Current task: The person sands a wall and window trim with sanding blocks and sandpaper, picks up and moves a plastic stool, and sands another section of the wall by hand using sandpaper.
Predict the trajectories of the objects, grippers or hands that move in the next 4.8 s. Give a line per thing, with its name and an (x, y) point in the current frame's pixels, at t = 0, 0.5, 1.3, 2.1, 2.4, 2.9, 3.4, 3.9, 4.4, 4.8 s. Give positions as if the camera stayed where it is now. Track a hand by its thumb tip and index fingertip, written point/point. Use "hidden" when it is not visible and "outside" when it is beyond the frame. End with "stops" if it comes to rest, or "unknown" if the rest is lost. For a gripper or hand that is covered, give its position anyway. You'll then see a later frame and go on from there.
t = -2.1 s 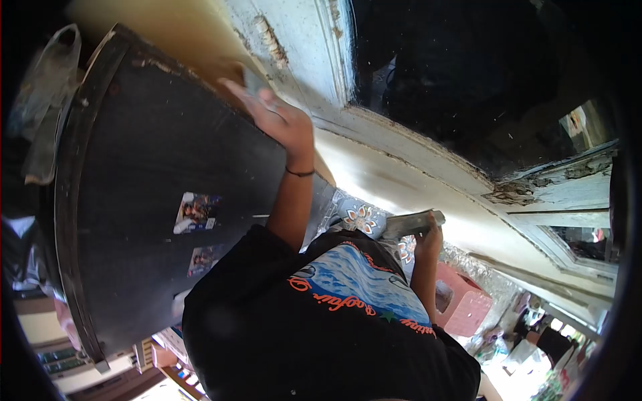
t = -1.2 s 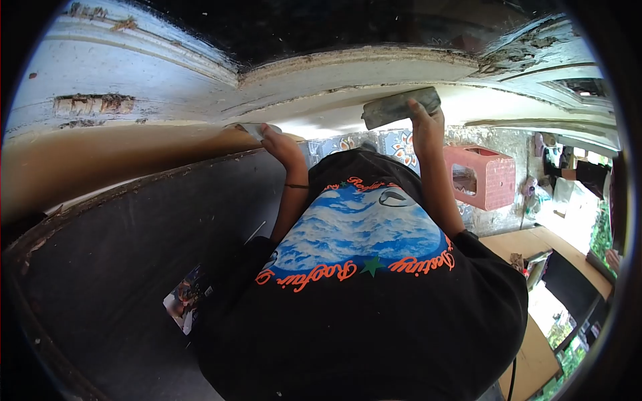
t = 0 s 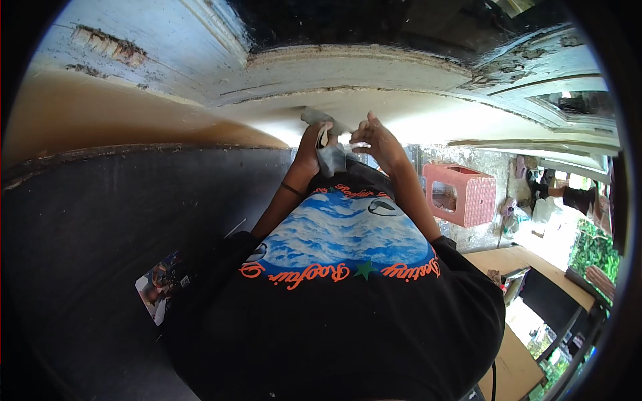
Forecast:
wooden sanding block wrapped in sandpaper: (329, 153) (331, 153) (256, 121) stops
folded gray sandpaper sheet: (319, 118) (360, 129) (389, 114) (373, 115) (376, 112) (351, 118) (335, 117) (311, 114) (310, 126) (335, 119)
left hand: (322, 124)/(329, 131) (321, 124)/(334, 130) (247, 114)/(241, 110) (249, 109)/(248, 102) stops
right hand: (374, 116)/(364, 131) (373, 123)/(363, 122) (386, 113)/(390, 105) (376, 104)/(369, 93) (374, 109)/(370, 93) (354, 112)/(349, 96) (339, 110)/(332, 98) (312, 108)/(304, 96) (311, 115)/(305, 104) (340, 112)/(334, 99)

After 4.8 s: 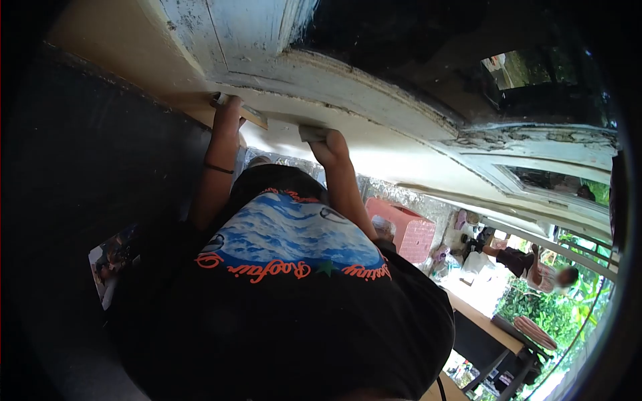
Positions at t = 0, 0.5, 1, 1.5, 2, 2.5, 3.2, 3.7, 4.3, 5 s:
folded gray sandpaper sheet: (315, 133) (346, 137) (342, 142) (367, 147) (375, 157) (367, 150) (356, 149) (361, 146) (367, 140) (338, 140)
right hand: (323, 128)/(320, 115) (352, 133)/(350, 114) (350, 136)/(349, 122) (375, 141)/(375, 125) (377, 153)/(376, 141) (370, 144)/(369, 128) (367, 136)/(361, 131) (364, 137)/(362, 124) (367, 134)/(364, 119) (346, 128)/(339, 121)

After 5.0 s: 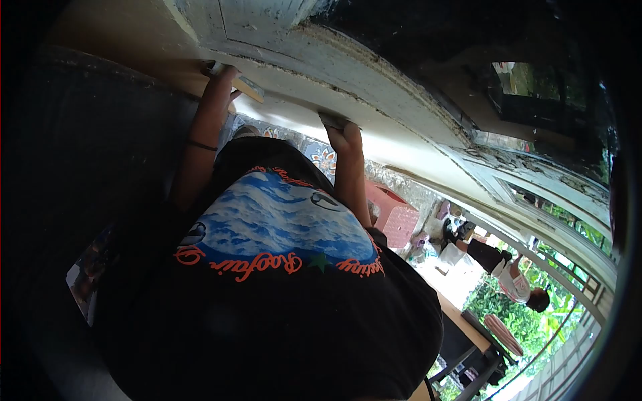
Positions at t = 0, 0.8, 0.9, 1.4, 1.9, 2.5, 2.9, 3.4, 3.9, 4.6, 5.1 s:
wooden sanding block wrapped in sandpaper: (239, 81) (239, 82) (240, 83) (238, 82) (240, 83) (239, 83) (234, 87) (236, 89) (231, 85) (230, 86) (263, 86)
folded gray sandpaper sheet: (337, 121) (350, 120) (342, 120) (339, 114) (310, 118) (299, 111) (326, 107) (291, 102) (271, 100) (267, 98) (310, 110)
left hand: (239, 70)/(241, 63) (240, 68)/(241, 61) (239, 68)/(241, 62) (239, 67)/(241, 61) (240, 69)/(242, 63) (240, 69)/(244, 64) (238, 75)/(237, 69) (239, 77)/(226, 68) (235, 84)/(208, 69) (232, 76)/(214, 66) (263, 78)/(270, 73)
right hand: (347, 110)/(341, 102) (353, 115)/(351, 99) (345, 113)/(343, 100) (344, 110)/(339, 96) (316, 103)/(308, 96) (309, 103)/(302, 94) (330, 106)/(323, 89) (299, 97)/(293, 86) (277, 94)/(272, 83) (274, 92)/(267, 78) (318, 101)/(314, 85)

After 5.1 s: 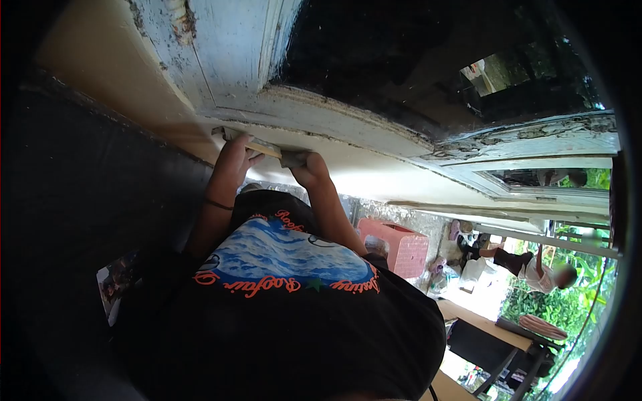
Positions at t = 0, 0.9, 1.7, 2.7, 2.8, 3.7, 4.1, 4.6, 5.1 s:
wooden sanding block wrapped in sandpaper: (252, 143) (263, 145) stops
folded gray sandpaper sheet: (296, 158) (331, 163) (341, 165) (332, 166) (326, 167) (323, 166) (348, 170) (342, 168) (341, 164)
left hand: (251, 137)/(256, 132) (262, 139)/(266, 136) (267, 136)/(269, 131) (267, 137)/(268, 135) stops
right hand: (301, 149)/(296, 136) (336, 159)/(332, 140) (352, 156)/(349, 144) (338, 157)/(336, 145) (332, 157)/(331, 145) (331, 159)/(328, 146) (359, 165)/(354, 154) (351, 164)/(346, 155) (347, 159)/(343, 146)

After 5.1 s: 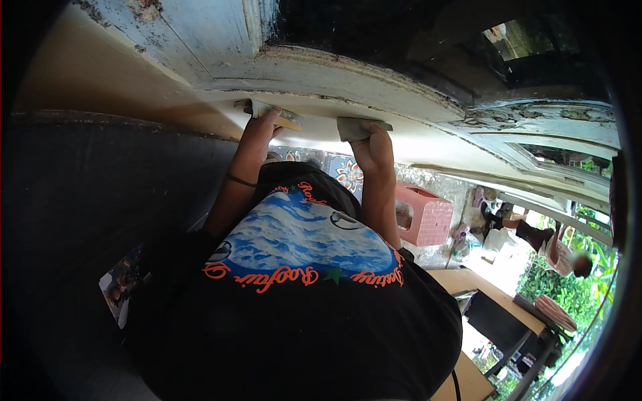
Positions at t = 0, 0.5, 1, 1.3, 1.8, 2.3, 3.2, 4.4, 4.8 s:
wooden sanding block wrapped in sandpaper: (276, 114) (278, 115) (278, 116) (278, 116) (278, 117) (278, 117) (279, 117) (265, 112) (262, 112)
folded gray sandpaper sheet: (361, 128) (351, 136) (357, 135) (355, 131) (341, 133) (338, 131) (331, 127) (341, 128) (338, 126)
left hand: (279, 108)/(279, 105) (279, 108)/(280, 104) (279, 108)/(279, 103) (279, 109)/(278, 104) (280, 110)/(281, 106) (279, 110)/(280, 107) (281, 112)/(282, 109) (271, 101)/(267, 98) (268, 107)/(260, 97)
right hand: (367, 123)/(363, 109) (355, 127)/(352, 115) (362, 134)/(359, 122) (359, 128)/(358, 115) (346, 127)/(342, 116) (341, 124)/(339, 111) (337, 119)/(333, 105) stops

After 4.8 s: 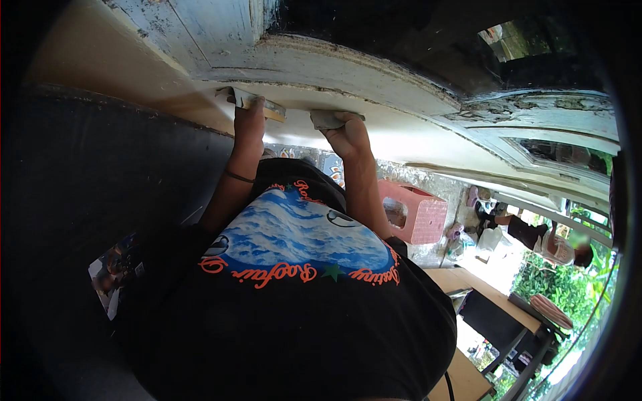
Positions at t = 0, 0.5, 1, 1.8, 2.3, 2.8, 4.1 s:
folded gray sandpaper sheet: (334, 119) (314, 121) (321, 119) (327, 119) (321, 118) (322, 115) (332, 118)
right hand: (338, 113)/(334, 98) (317, 113)/(316, 98) (323, 115)/(321, 100) (333, 114)/(327, 99) (325, 110)/(317, 102) (326, 110)/(319, 97) (335, 112)/(331, 96)

